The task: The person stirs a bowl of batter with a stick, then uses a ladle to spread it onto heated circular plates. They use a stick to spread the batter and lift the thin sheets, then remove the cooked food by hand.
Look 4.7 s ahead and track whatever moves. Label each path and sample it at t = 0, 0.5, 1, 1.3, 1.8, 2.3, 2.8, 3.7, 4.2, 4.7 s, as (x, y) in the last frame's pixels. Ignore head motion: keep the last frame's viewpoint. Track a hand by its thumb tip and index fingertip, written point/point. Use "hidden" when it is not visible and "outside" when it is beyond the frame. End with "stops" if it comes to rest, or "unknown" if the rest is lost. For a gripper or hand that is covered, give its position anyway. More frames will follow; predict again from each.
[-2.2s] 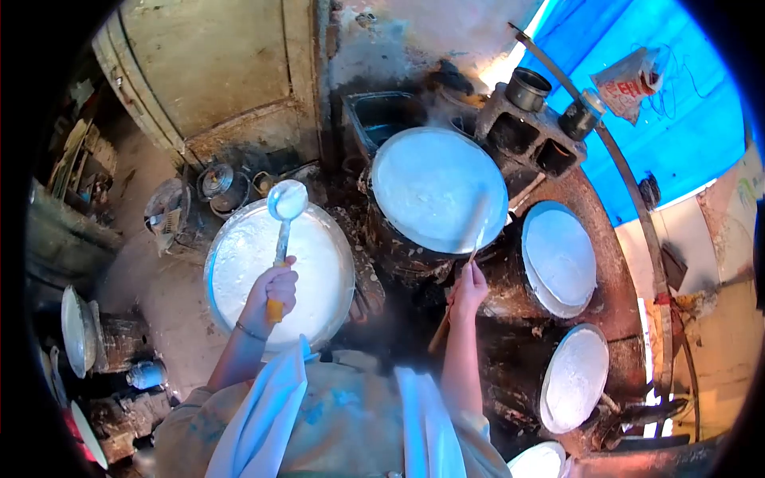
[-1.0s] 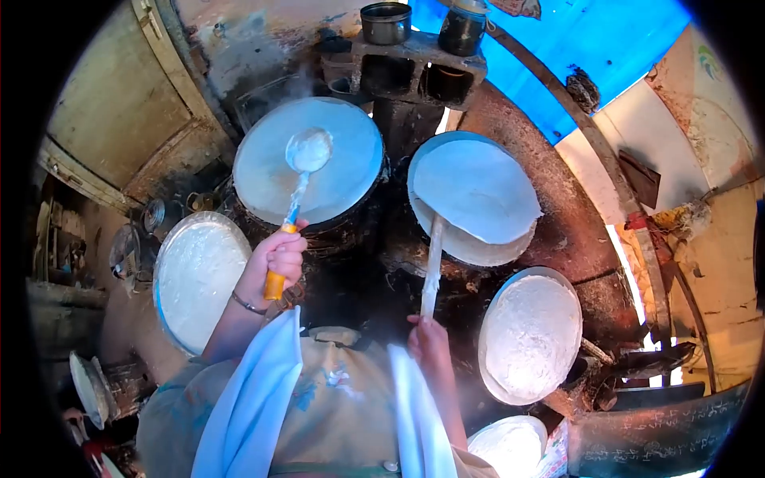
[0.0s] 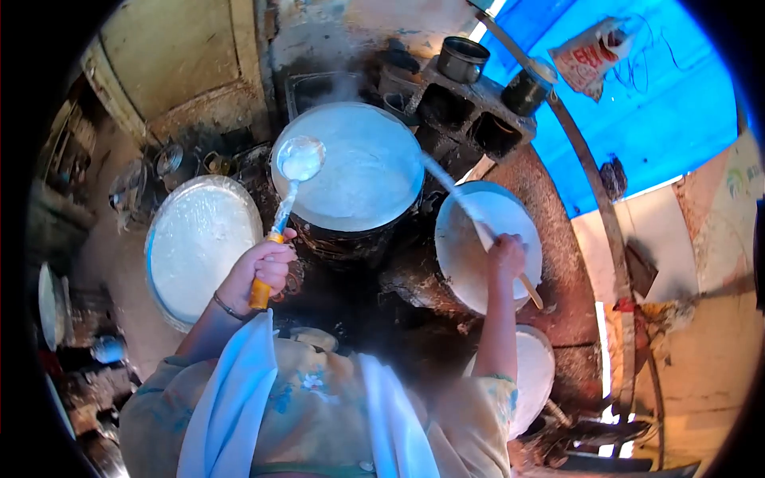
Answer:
metal ladle with yellow handle: (282, 215) (343, 232) (400, 341) (409, 430) outside (367, 455) (355, 391) (311, 384) (223, 391) (161, 419)
long wooden spreading stick: (480, 227) (622, 354) outside outside (166, 460) outside (488, 456) (367, 382) (326, 354) (299, 351)
thin round cooked sheet: (488, 249) (542, 335) outside outside outside hidden hidden hidden hidden hidden
left hand: (282, 245)/(293, 232) (333, 257)/(347, 249) (377, 347)/(390, 353) (391, 424)/(400, 436) (353, 470)/outside (359, 464)/(338, 458) (358, 395)/(353, 399) (321, 410)/(324, 398) (240, 417)/(243, 399) (182, 440)/(185, 419)
right hand: (503, 242)/(502, 242) (566, 384)/(565, 388) outside outside (172, 465)/(167, 462) outside (458, 476)/(459, 470) (373, 399)/(366, 382) (350, 395)/(343, 373) (320, 378)/(311, 352)

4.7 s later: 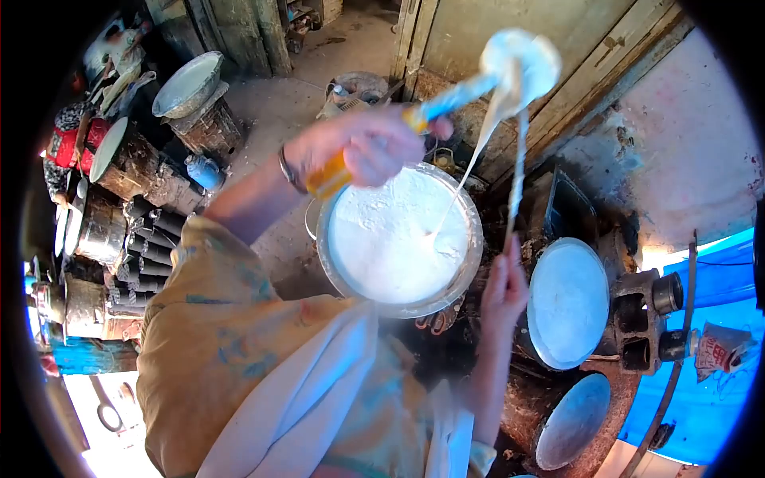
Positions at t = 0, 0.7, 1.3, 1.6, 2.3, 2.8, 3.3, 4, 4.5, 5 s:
metal ladle with yellow handle: (440, 105) (419, 161) (444, 146) (550, 288) (577, 458) (599, 423) (593, 392) (603, 376) (603, 384) (608, 391)
long wooden spreading stick: (512, 227) (502, 246) (523, 263) (538, 337) (534, 461) (538, 459) (559, 435) (567, 445) (569, 438) (567, 457)
left hand: (414, 137)/(447, 135) (408, 170)/(431, 173) (436, 156)/(456, 160) (531, 300)/(539, 303) (563, 457)/(571, 456) (586, 417)/(595, 420) (580, 404)/(587, 391) (586, 396)/(589, 385) (585, 404)/(590, 391) (588, 413)/(595, 400)
right hand: (501, 260)/(514, 238) (488, 293)/(497, 277) (504, 305)/(517, 290) (507, 368)/(523, 362) (534, 460)/(534, 459) (550, 456)/(549, 453) (561, 436)/(561, 435) (565, 447)/(562, 447) (562, 455)/(559, 451) (564, 458)/(564, 456)

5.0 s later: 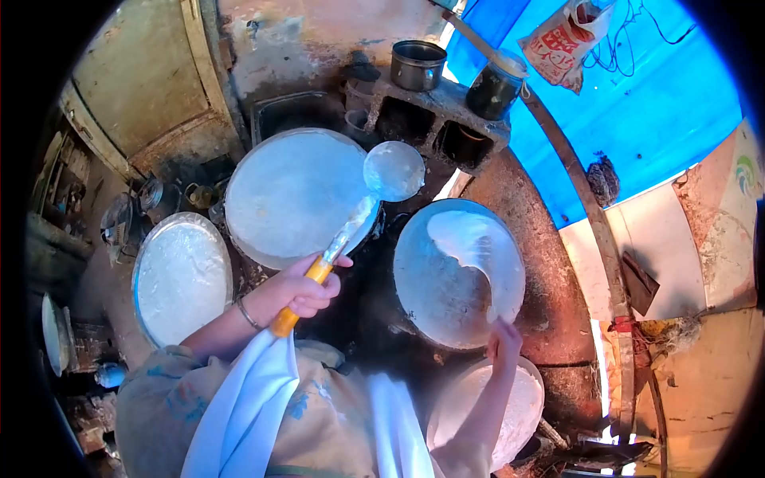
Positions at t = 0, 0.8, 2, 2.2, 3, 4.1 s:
metal ladle with yellow handle: (342, 240) (332, 242) (238, 260) (230, 262) (294, 282) (383, 292)
long wooden spreading stick: (494, 317) (495, 320) (387, 331) (388, 339) (449, 368) (434, 346)
left hand: (325, 296)/(346, 265) (316, 296)/(336, 264) (224, 306)/(247, 283) (219, 304)/(242, 280) (270, 325)/(297, 303) (343, 328)/(381, 314)
right hand: (489, 322)/(488, 319) (489, 315)/(487, 316) (382, 331)/(376, 334) (386, 330)/(374, 335) (444, 365)/(435, 366) (440, 343)/(435, 339)

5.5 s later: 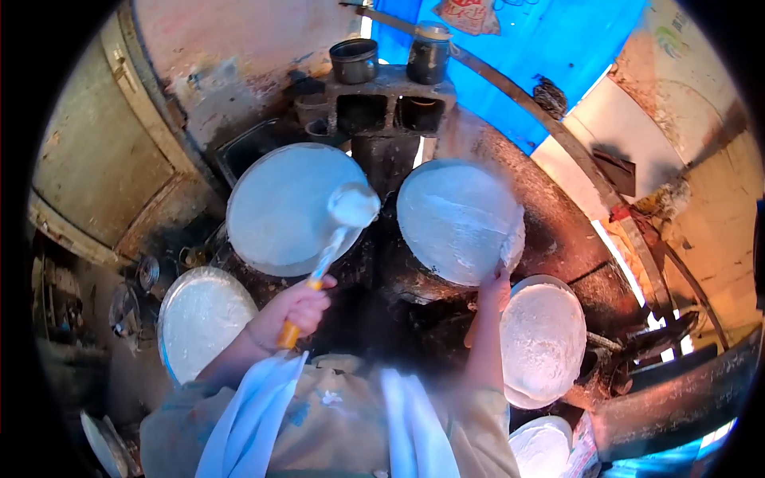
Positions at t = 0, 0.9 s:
metal ladle with yellow handle: (325, 261) (342, 291)
long wooden spreading stick: (500, 275) (424, 321)
left hand: (318, 289)/(330, 282) (332, 313)/(348, 306)
right hand: (493, 269)/(497, 267) (422, 331)/(431, 323)

